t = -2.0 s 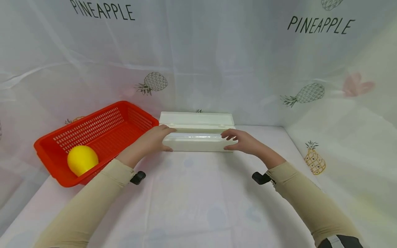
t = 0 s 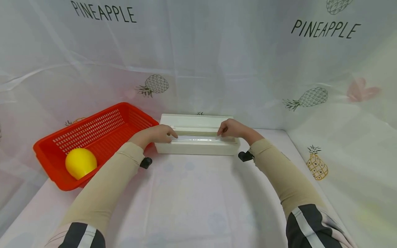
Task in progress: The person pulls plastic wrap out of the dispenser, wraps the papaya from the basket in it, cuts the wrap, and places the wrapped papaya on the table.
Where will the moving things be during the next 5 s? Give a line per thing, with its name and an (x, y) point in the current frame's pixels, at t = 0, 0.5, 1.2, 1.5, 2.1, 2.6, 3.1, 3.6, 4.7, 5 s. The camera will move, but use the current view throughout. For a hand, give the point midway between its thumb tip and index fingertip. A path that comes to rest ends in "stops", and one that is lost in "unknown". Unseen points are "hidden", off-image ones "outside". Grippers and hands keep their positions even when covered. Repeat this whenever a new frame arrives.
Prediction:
clear plastic wrap: (197, 139) (197, 138) (199, 136) (200, 134) (199, 131) (200, 128) (201, 124) (201, 120) (203, 109) (204, 108)
left hand: (174, 141) (171, 136) (171, 132) (171, 129) (169, 128) (168, 122) (170, 114) (170, 107) (166, 84) (166, 81)
right hand: (222, 136) (226, 137) (232, 130) (232, 128) (232, 123) (236, 118) (239, 114) (242, 106) (249, 82) (253, 79)

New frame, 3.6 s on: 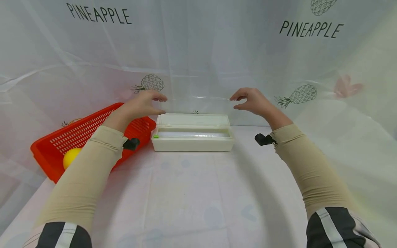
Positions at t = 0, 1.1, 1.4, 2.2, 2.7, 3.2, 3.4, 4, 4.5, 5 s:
clear plastic wrap: (196, 118) (198, 107) (198, 106) (202, 137) (200, 166) (196, 182) (194, 185) (192, 185) stops
left hand: (165, 106) (161, 83) (161, 80) (157, 139) (145, 194) (151, 227) (148, 230) (145, 228) (131, 206) (88, 156)
right hand: (235, 104) (241, 81) (244, 77) (269, 133) (271, 192) (255, 223) (247, 228) (242, 234) (236, 215) (206, 182)

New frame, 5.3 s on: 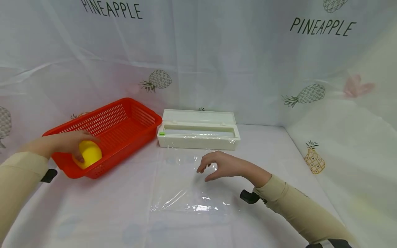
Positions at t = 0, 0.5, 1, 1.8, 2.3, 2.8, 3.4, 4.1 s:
yellow papaya: (87, 154) (92, 156) (106, 119) (194, 142) (201, 147) (197, 157) (200, 160) (198, 162)
left hand: (89, 154) (92, 160) (105, 123) (195, 145) (188, 145) (190, 159) (192, 162) (186, 161)
right hand: (202, 180) (202, 179) (206, 171) (203, 156) (216, 152) (210, 160) (211, 164) (215, 163)

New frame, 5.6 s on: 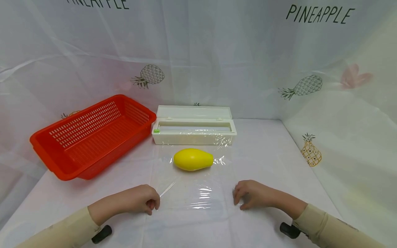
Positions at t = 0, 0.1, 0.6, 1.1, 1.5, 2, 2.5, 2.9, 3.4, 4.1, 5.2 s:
clear plastic wrap: (194, 176) (194, 176) (194, 176) (194, 170) (194, 159) (196, 151) (196, 148) (196, 146) (195, 148) (195, 150) (197, 153)
left hand: (152, 217) (153, 217) (150, 211) (145, 196) (152, 176) (160, 155) (163, 142) (166, 137) (167, 140) (168, 151) (173, 153)
right hand: (241, 212) (241, 210) (244, 205) (246, 190) (245, 172) (240, 152) (235, 140) (232, 136) (228, 141) (224, 154) (226, 155)

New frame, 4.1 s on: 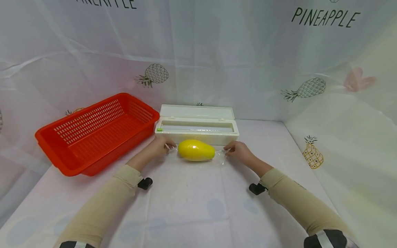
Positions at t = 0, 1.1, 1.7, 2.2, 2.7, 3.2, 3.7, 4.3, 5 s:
yellow papaya: (196, 150) (196, 150) (197, 155) (196, 156) (194, 157) (193, 159) (195, 162) (198, 159) (198, 153)
left hand: (171, 150) (176, 152) (176, 154) (168, 148) (166, 146) (170, 147) (192, 159) (195, 160) (192, 155)
right hand: (227, 154) (229, 155) (197, 154) (194, 157) (194, 157) (194, 159) (194, 160) (203, 160) (203, 155)

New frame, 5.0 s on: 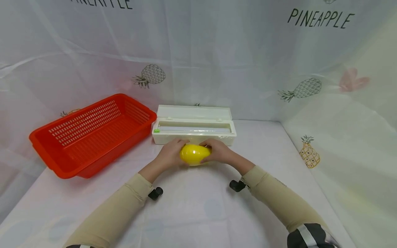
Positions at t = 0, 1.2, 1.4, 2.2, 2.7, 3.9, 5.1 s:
yellow papaya: (195, 154) (195, 150) (196, 149) (196, 148) (196, 148) stops
clear plastic wrap: (195, 152) (195, 147) (196, 146) stops
left hand: (189, 156) (191, 148) (192, 147) (192, 151) (191, 153) (190, 145) (187, 146)
right hand: (200, 156) (207, 146) (205, 148) (203, 150) (201, 152) (200, 146) (200, 150)

